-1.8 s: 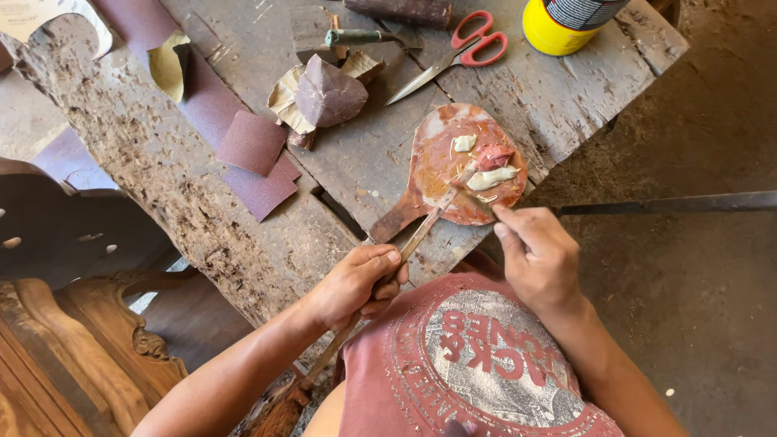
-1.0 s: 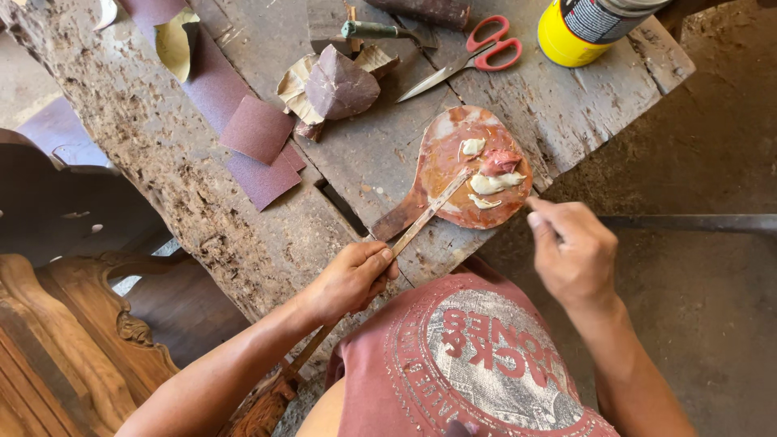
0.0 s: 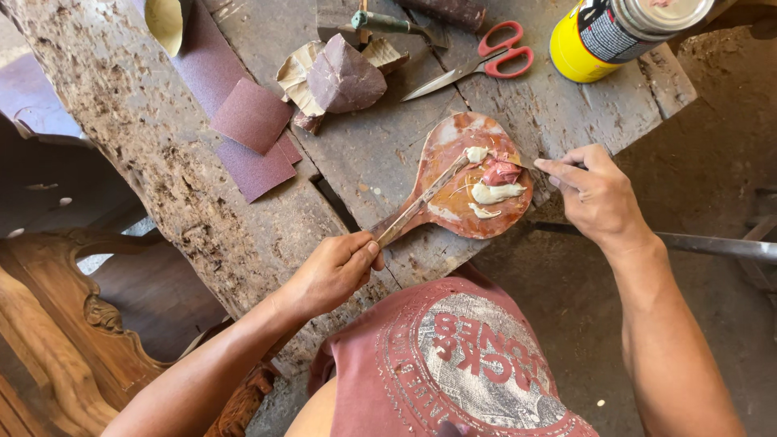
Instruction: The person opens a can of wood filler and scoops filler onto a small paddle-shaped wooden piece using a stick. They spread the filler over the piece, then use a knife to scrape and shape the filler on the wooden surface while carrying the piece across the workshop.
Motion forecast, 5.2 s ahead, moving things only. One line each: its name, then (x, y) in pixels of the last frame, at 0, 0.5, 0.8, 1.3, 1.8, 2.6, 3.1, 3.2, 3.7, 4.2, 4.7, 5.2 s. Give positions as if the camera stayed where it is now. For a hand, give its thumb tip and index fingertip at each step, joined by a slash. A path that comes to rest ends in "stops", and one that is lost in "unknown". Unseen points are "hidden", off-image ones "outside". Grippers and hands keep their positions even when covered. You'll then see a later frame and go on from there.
long thin wooden stick: (385, 238) (379, 236) (388, 238) (393, 245) (398, 248) (401, 232) (395, 229) (397, 230) (400, 231) (399, 241) (399, 242) (405, 231)
flat metal putty knife: (532, 168) (543, 158) (548, 160) (518, 193) (476, 223) (495, 198) (517, 179) (533, 189) (486, 198) (527, 181) (539, 190) (462, 222)
left hand: (372, 245)/(374, 269) (370, 241)/(372, 266) (376, 244)/(376, 272) (378, 248)/(374, 276) (378, 248)/(363, 280) (390, 229)/(413, 253) (389, 231)/(401, 240) (390, 231)/(402, 239) (387, 231)/(394, 245) (389, 239)/(391, 258) (399, 251)/(393, 264) (404, 239)/(389, 245)
right hand: (559, 176)/(539, 160) (563, 173)/(547, 150) (573, 182)/(553, 164) (525, 222)/(523, 199) (509, 230)/(505, 209) (515, 216)/(513, 197) (519, 212)/(520, 188) (526, 207)/(528, 184) (517, 213)/(517, 189) (526, 210)/(528, 187) (528, 219)/(529, 196) (497, 232)/(491, 208)

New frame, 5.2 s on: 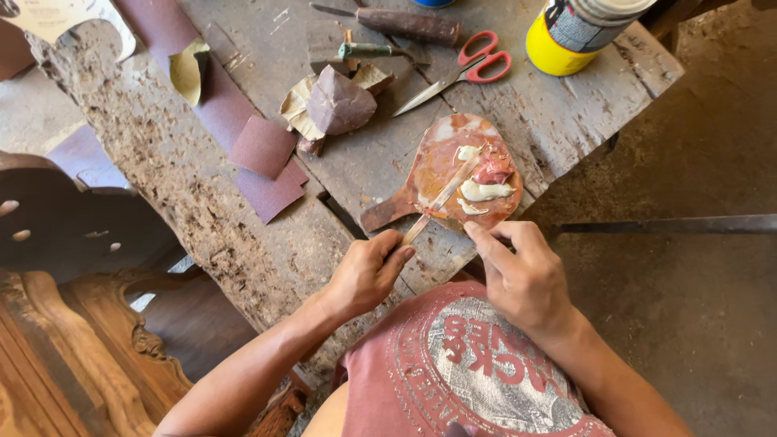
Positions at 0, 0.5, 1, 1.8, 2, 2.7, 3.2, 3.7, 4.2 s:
long thin wooden stick: (407, 240) (406, 242) (407, 249) (472, 70) stops
flat metal putty knife: (461, 226) (535, 175) (537, 183) (548, 219) (555, 213) (527, 223) (560, 186) (534, 215) (541, 153)
left hand: (410, 250)/(397, 257) (409, 255)/(400, 265) (405, 255)/(403, 265) (465, 136)/(451, 115) (423, 228)/(393, 189) (428, 225)/(412, 211) stops
right hand: (499, 232)/(488, 209) (531, 205)/(528, 184) (556, 206)/(554, 185) (567, 242)/(565, 221) (568, 226)/(571, 205) (549, 229)/(545, 210) (557, 215)/(547, 193) (559, 208)/(544, 201) (569, 162)/(548, 154)

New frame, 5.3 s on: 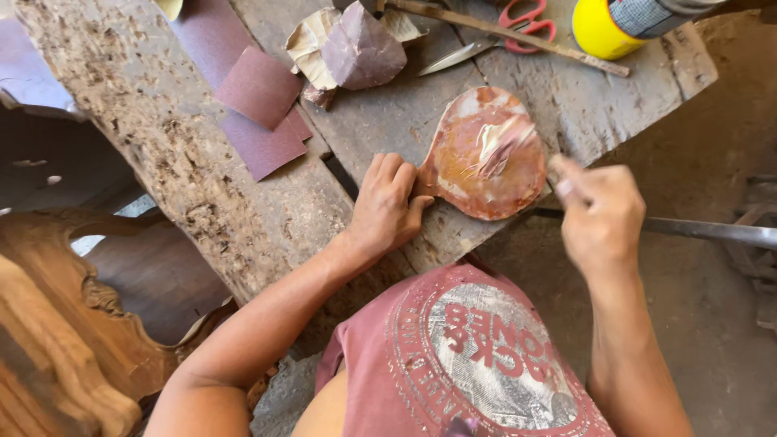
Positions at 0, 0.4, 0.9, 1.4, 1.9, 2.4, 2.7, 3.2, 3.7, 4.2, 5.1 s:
paddle-shaped wooden board: (480, 155) (479, 157) (476, 154) (477, 157) (477, 157) (479, 158) (479, 158) (480, 156) (502, 150) (501, 150) (534, 175)
flat metal putty knife: (549, 168) (514, 172) (532, 182) (523, 209) (530, 166) (510, 191) (518, 167) (520, 176) (504, 212) (543, 157) (602, 197)
left hand: (424, 200)/(413, 184) (422, 198)/(410, 182) (419, 197)/(407, 175) (420, 203)/(405, 185) (420, 202)/(408, 183) (423, 202)/(412, 182) (423, 201)/(411, 182) (411, 212)/(401, 187) (443, 221)/(428, 203) (450, 216)/(432, 195) (460, 226)/(457, 190)
right hand: (543, 199)/(537, 177) (536, 202)/(521, 181) (553, 192)/(537, 175) (546, 219)/(542, 202) (534, 203)/(524, 184) (538, 204)/(527, 184) (548, 194)/(537, 172) (545, 208)/(538, 181) (532, 231)/(521, 206) (559, 194)/(550, 167) (617, 226)/(622, 209)

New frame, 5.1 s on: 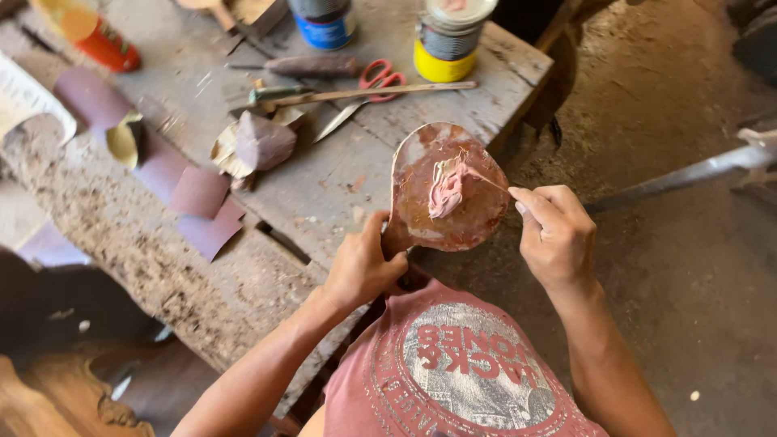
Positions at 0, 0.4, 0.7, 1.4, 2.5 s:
paddle-shaped wooden board: (446, 189) (586, 286) (681, 398) outside outside
flat metal putty knife: (498, 186) (656, 320) outside outside outside
left hand: (401, 254)/(389, 224) (513, 311)/(510, 294) (598, 384)/(607, 367) outside outside
right hand: (524, 205)/(516, 189) (675, 340)/(674, 326) outside outside outside

